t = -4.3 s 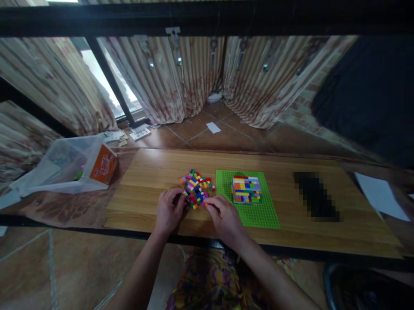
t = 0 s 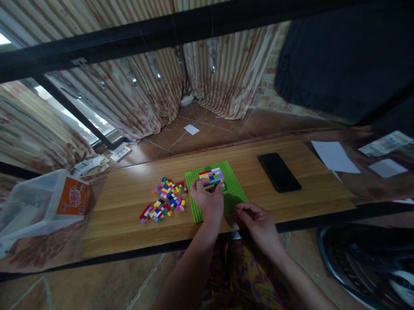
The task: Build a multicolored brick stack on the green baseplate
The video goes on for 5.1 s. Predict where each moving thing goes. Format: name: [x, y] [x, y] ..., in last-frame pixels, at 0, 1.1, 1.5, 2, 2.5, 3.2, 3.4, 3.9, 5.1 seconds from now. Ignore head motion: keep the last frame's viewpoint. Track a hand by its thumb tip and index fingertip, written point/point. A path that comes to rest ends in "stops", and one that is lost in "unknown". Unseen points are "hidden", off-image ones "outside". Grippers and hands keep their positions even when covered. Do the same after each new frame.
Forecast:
left hand: [218, 186]/[210, 183] [219, 184]/[207, 181] [218, 184]/[208, 180] [204, 194]/[204, 189] [217, 201]/[217, 188] [219, 202]/[218, 187] [218, 203]/[218, 187] [210, 202]/[200, 181] unknown
right hand: [236, 210]/[236, 209] [227, 200]/[223, 184] [231, 197]/[228, 191] [226, 187]/[223, 187] [219, 186]/[217, 185] [217, 183]/[219, 179] [217, 184]/[219, 180] [225, 185]/[224, 178] [235, 196]/[237, 193]

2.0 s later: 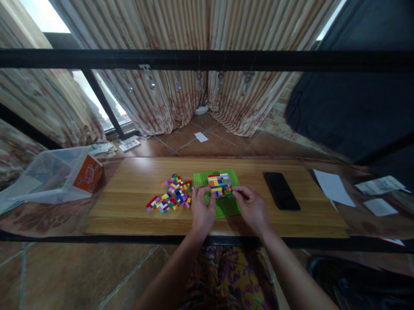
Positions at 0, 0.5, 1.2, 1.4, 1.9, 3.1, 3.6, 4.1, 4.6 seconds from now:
small magenta brick: hidden hidden hidden hidden hidden hidden hidden [169, 177] [199, 196]
left hand: [212, 195]/[212, 190] [223, 203]/[225, 191] [224, 205]/[225, 192] [223, 206]/[225, 192] [215, 204]/[210, 183] unknown
right hand: [234, 192]/[231, 191] [227, 190]/[224, 190] [225, 187]/[227, 185] [226, 188]/[227, 185] [232, 191]/[231, 185] [240, 203]/[241, 201] [239, 204]/[240, 202] [241, 202]/[240, 201] [211, 198]/[209, 196]

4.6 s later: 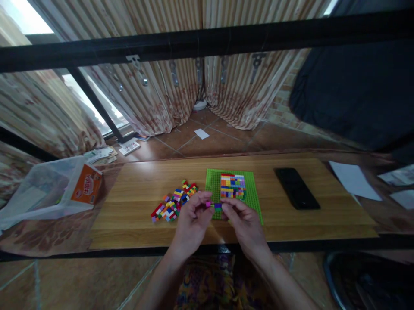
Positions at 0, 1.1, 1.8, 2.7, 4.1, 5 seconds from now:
small magenta brick: [208, 204] [192, 221] [203, 227] [202, 229] hidden [236, 193]
small blue brick: [217, 206] hidden hidden [209, 229] stops
small green brick: hidden [198, 222] [207, 222] [231, 224] stops
left hand: [214, 208]/[213, 196] [201, 222]/[200, 214] [211, 229]/[206, 222] [209, 232]/[207, 226] [202, 231]/[207, 229] [231, 194]/[234, 195]
right hand: [222, 205]/[219, 202] [211, 226]/[206, 226] [210, 223]/[207, 226] [228, 224]/[223, 222] [235, 229]/[231, 225] [261, 211]/[256, 208]

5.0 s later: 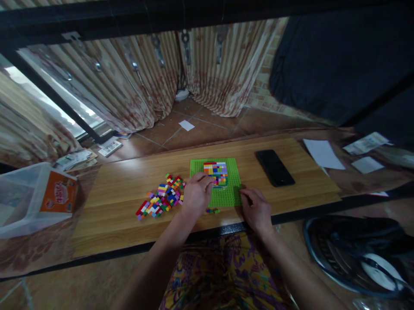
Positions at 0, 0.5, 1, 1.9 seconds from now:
left hand: [213, 183]/[216, 183] [214, 181]/[215, 181] [216, 185]/[217, 186] [188, 214]/[192, 208]
right hand: [243, 195]/[239, 192] [243, 195]/[239, 193] [243, 195]/[238, 193] [219, 213]/[215, 213]

